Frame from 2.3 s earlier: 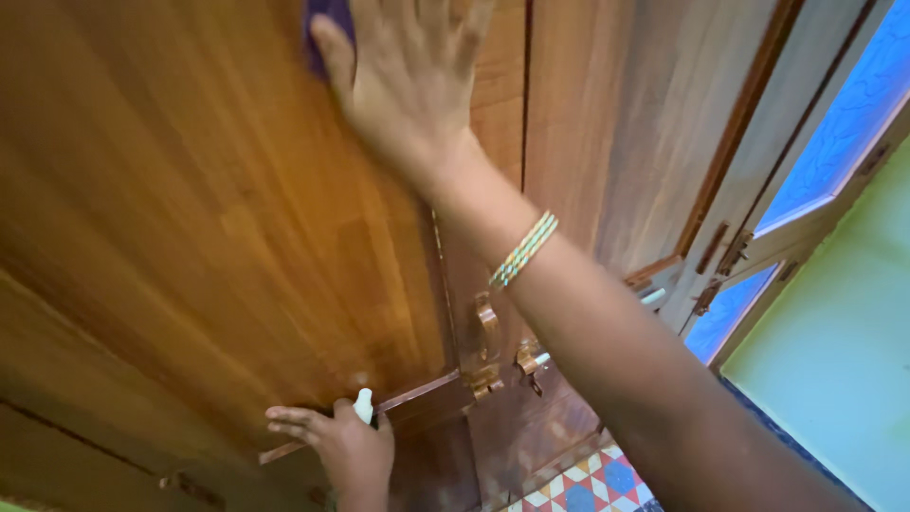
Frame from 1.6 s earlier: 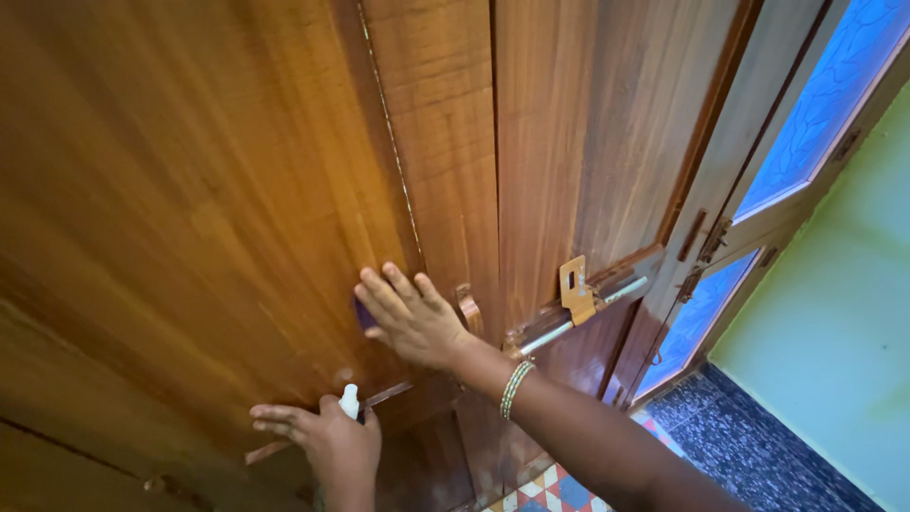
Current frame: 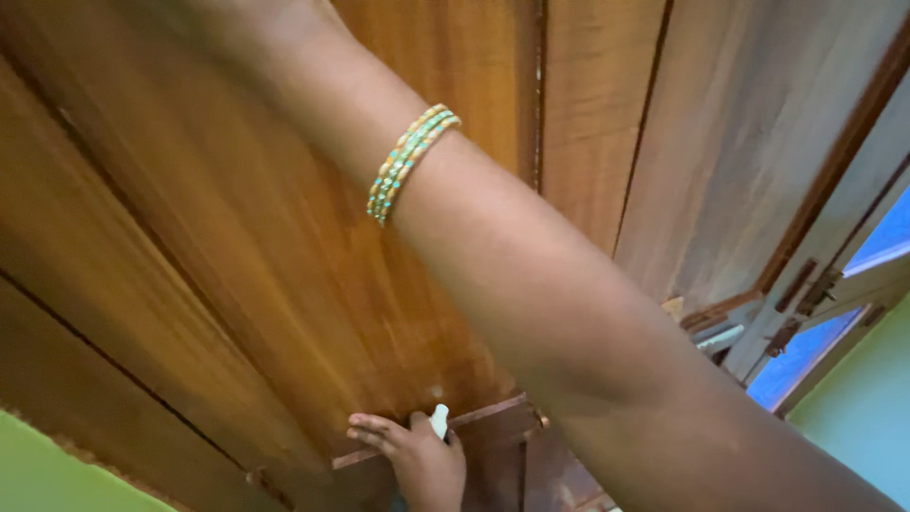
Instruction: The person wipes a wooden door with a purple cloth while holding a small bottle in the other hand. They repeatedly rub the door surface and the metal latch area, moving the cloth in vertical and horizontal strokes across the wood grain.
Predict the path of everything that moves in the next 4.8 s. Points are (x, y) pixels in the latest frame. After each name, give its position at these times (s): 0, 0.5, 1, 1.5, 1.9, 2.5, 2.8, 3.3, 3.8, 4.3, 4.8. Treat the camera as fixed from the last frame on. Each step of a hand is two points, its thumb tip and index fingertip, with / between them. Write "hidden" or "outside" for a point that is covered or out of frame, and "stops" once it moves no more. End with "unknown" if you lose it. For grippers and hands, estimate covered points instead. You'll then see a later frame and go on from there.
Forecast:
purple cloth: hidden hidden hidden (216, 268) (306, 366) (380, 446) (407, 442) (444, 428) hidden hidden hidden
small bottle with white cap: (439, 425) (444, 430) (421, 464) (397, 498) outside outside outside (381, 495) (377, 472) stops
left hand: (450, 426)/(420, 415) (454, 429)/(424, 415) (443, 427)/(387, 407) (438, 467)/(394, 432) (407, 510)/(376, 498) outside outside (410, 486)/(366, 476) (401, 473)/(361, 463) (392, 472)/(363, 472) (386, 471)/(361, 470)

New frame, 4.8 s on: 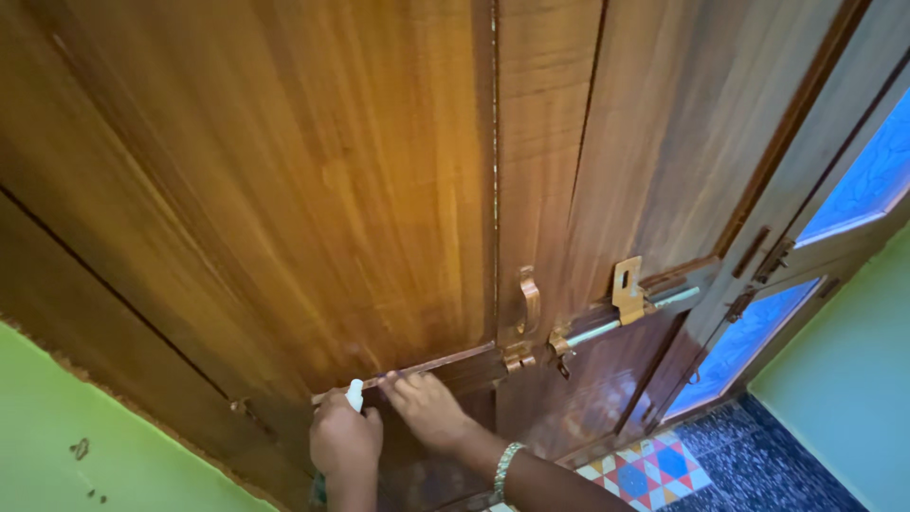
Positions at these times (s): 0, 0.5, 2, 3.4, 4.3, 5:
purple cloth: hidden hidden (468, 351) (416, 251) (431, 364) (430, 100)
small bottle with white cap: (355, 400) (354, 390) (360, 385) stops
right hand: (404, 408)/(384, 377) (494, 374)/(476, 345) (477, 348)/(473, 337) (435, 239)/(428, 239) (443, 367)/(433, 353) (444, 76)/(434, 69)

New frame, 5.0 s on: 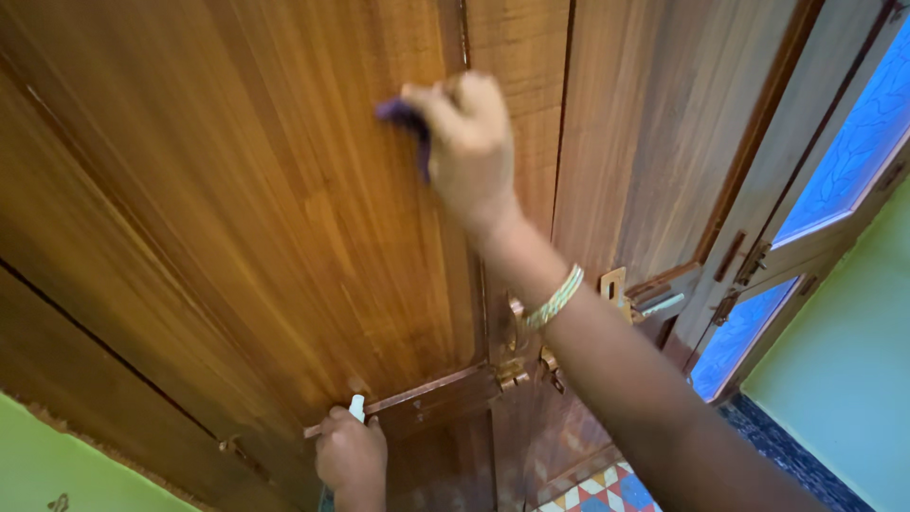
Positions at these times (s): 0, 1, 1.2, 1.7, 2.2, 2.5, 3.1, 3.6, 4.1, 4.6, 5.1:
purple cloth: (411, 128) (407, 294) (442, 136) (456, 292) (457, 381) (450, 354) (396, 213) (375, 388) (440, 49) (506, 86) (516, 268)
right hand: (423, 104)/(414, 99) (423, 288)/(419, 283) (446, 115)/(442, 119) (465, 277)/(468, 279) (475, 387)/(464, 371) (470, 354)/(457, 338) (399, 255)/(404, 206) (402, 419)/(377, 390) (408, 94)/(445, 13) (476, 116)/(530, 62) (490, 289)/(534, 248)

